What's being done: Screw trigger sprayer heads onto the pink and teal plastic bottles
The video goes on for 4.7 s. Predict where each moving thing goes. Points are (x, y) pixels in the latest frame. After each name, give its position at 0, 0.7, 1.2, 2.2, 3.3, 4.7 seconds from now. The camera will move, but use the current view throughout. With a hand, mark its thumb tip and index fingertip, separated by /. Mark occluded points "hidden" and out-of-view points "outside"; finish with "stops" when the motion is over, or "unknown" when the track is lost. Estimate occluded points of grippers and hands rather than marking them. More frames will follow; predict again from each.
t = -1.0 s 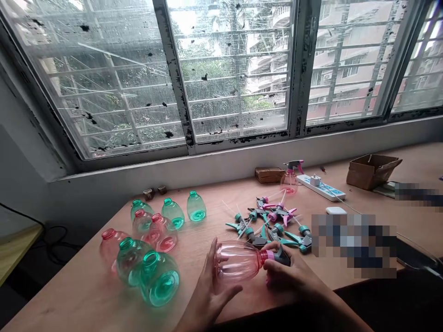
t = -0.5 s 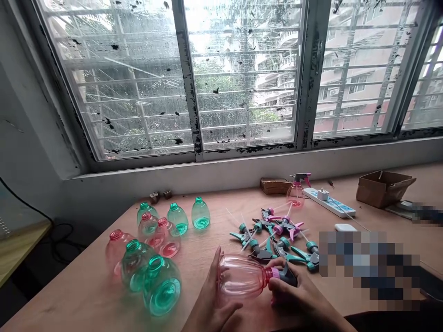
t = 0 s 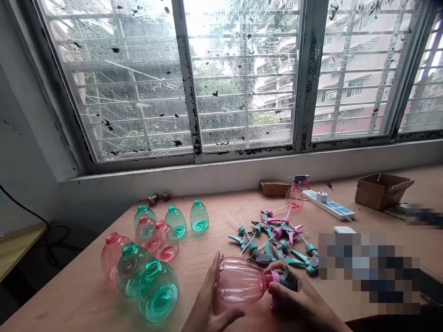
left hand: (240, 309)/(219, 254) (234, 302)/(219, 256) (236, 303)/(219, 254) (240, 309)/(221, 256) (246, 303)/(222, 249) (241, 309)/(219, 254)

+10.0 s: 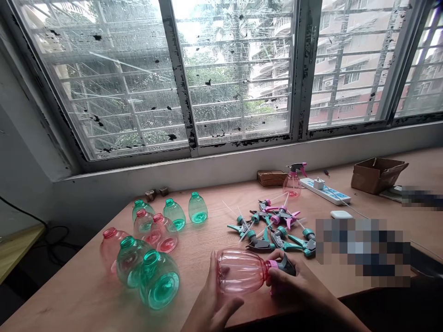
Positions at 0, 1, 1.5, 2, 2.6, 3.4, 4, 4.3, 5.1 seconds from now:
left hand: (238, 295)/(216, 250) (230, 290)/(216, 251) (236, 302)/(214, 250) (238, 301)/(216, 247) (235, 296)/(214, 247) unknown

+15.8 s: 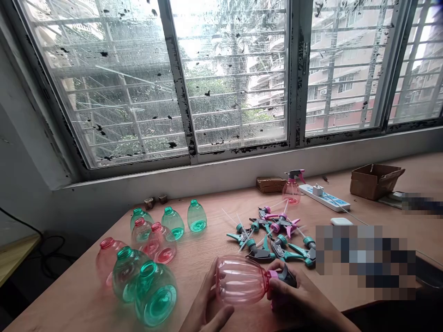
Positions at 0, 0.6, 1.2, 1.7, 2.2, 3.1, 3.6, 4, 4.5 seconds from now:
pink translucent plastic bottle: (242, 280) (240, 282) (240, 284) (239, 281) (239, 281) (241, 291) stops
left hand: (227, 304)/(218, 260) (223, 300)/(220, 261) (224, 306)/(218, 261) (228, 308)/(215, 260) (229, 310)/(222, 260) (228, 329)/(217, 259) (231, 327)/(217, 259) (226, 319)/(217, 262) (233, 325)/(219, 266)
right hand: (269, 278)/(269, 280) (269, 280)/(269, 280) (269, 280)/(269, 281) (269, 280)/(268, 280) (270, 280)/(268, 281) (275, 273)/(271, 286) (272, 294)/(271, 287) (272, 293)/(269, 288) (270, 286)/(262, 262)

